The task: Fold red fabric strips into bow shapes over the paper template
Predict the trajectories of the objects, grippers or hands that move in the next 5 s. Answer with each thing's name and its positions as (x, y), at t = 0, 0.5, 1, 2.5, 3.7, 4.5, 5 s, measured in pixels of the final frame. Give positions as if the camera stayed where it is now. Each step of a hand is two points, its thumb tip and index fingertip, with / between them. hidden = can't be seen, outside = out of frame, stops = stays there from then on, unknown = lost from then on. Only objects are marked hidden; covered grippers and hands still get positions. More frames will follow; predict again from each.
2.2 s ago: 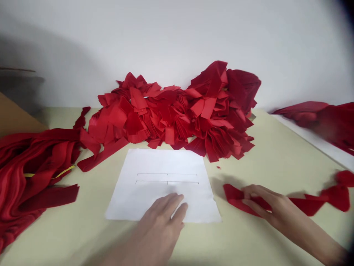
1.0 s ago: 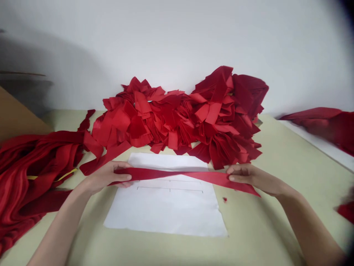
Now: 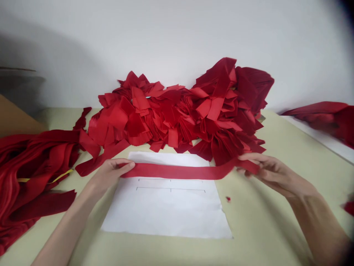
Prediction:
red fabric strip: (181, 173) (183, 192) (179, 187) (172, 186) (177, 183) (168, 187) (165, 184)
white paper template: (169, 194) (169, 194) (169, 194) (169, 194) (167, 205) (170, 212) (177, 209)
left hand: (136, 165)/(137, 166) (169, 191)/(171, 184) (169, 199)/(174, 185) (161, 196)/(168, 176) (150, 178)/(154, 178) (143, 168)/(148, 160) (140, 165)/(145, 158)
right hand: (249, 169)/(238, 161) (169, 199)/(167, 198) (168, 189)/(168, 191) (160, 203)/(160, 186) (204, 210)/(199, 188) (259, 185)/(247, 174) (204, 214)/(197, 193)

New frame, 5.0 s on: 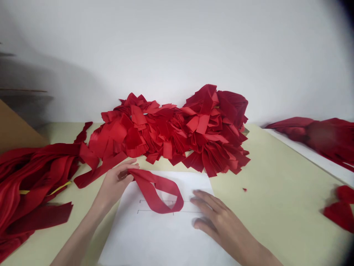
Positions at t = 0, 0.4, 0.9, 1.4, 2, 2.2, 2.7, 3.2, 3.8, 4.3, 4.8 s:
red fabric strip: (158, 191) (160, 190) (177, 179) (176, 177) (177, 177) (178, 176) (178, 176) (178, 176) (176, 176) (173, 176) (175, 179)
left hand: (137, 174)/(141, 168) (148, 173)/(153, 167) (145, 177)/(149, 176) (153, 177)/(143, 183) (154, 178)/(140, 184) (153, 178)/(143, 184) (151, 175)/(149, 178) (149, 176)/(144, 179) (148, 176)/(145, 177) (146, 175)/(141, 177) (147, 177)/(144, 176)
right hand: (195, 221)/(189, 201) (182, 205)/(176, 198) (203, 176)/(203, 177) (203, 174)/(202, 170) (204, 171)/(204, 170) (207, 169)/(205, 169) (211, 168)/(214, 174) (208, 169)/(212, 175) (205, 169)/(213, 177) (202, 175)/(205, 179) (202, 173)/(207, 185)

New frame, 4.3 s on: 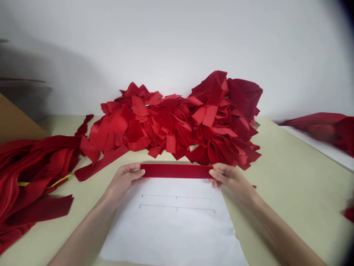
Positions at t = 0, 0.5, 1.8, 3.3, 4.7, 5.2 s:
red fabric strip: (177, 171) (179, 174) (170, 182) (202, 189) (177, 185) (176, 186)
left hand: (148, 169)/(142, 172) (149, 172)/(145, 171) (167, 189)/(166, 187) (167, 197)/(168, 203) (143, 187)/(153, 173) (145, 183)/(150, 176)
right hand: (208, 171)/(212, 175) (209, 168)/(214, 181) (166, 181)/(172, 183) (174, 190)/(172, 189) (178, 181)/(178, 180) (178, 181)/(178, 180)

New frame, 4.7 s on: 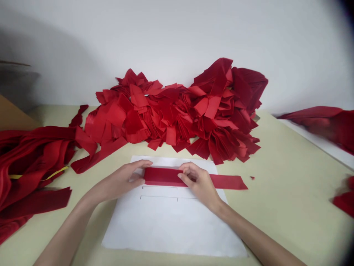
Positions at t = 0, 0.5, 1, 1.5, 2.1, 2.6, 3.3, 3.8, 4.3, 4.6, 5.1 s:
left hand: (144, 179)/(154, 166) (146, 175)/(151, 168) (148, 176)/(151, 171) (147, 176)/(151, 171) (147, 176)/(150, 172) (147, 176)/(151, 171) (148, 176)/(150, 171) (147, 176)/(150, 172) (147, 177)/(150, 171) (147, 177)/(150, 171) (147, 176)/(145, 175)
right hand: (179, 173)/(180, 172) (179, 173)/(180, 172) (181, 175)/(180, 174) (182, 176)/(180, 175) (183, 179)/(180, 181) (183, 181)/(180, 180) (183, 179)/(179, 179) (182, 186)/(180, 182) stops

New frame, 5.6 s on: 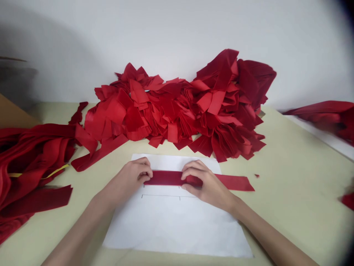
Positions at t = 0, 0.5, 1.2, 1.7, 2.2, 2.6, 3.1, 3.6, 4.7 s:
red fabric strip: (179, 178) (179, 178) (180, 178) (180, 178) (181, 179) (189, 179) (189, 179) (176, 179) (175, 179)
right hand: (184, 184)/(183, 182) (184, 184)/(183, 182) (185, 180)/(184, 182) (186, 180)/(184, 182) (186, 180)/(184, 182) (239, 165)/(235, 162) (242, 179)/(244, 178) (187, 178)/(182, 169) (184, 186)/(182, 183)

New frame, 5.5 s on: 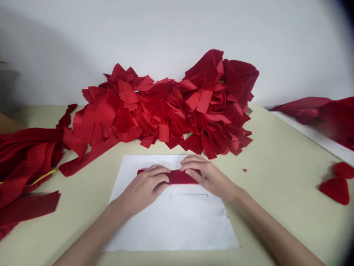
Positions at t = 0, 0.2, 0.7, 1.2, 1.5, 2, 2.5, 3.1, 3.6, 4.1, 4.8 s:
left hand: (166, 181)/(169, 185) (167, 183)/(169, 185) (166, 179)/(169, 186) (165, 181)/(169, 185) (165, 182)/(168, 183) (166, 180)/(167, 188) (166, 179)/(170, 183) (166, 177)/(171, 179) (166, 176)/(171, 177) (168, 175)/(169, 169) (169, 175)/(165, 177)
right hand: (187, 172)/(180, 174) (197, 172)/(193, 172) (198, 174)/(198, 172) (196, 174)/(200, 177) (196, 174)/(199, 177) (196, 173)/(198, 179) (205, 180)/(196, 178) (186, 168)/(182, 171) (178, 171)/(176, 174) stops

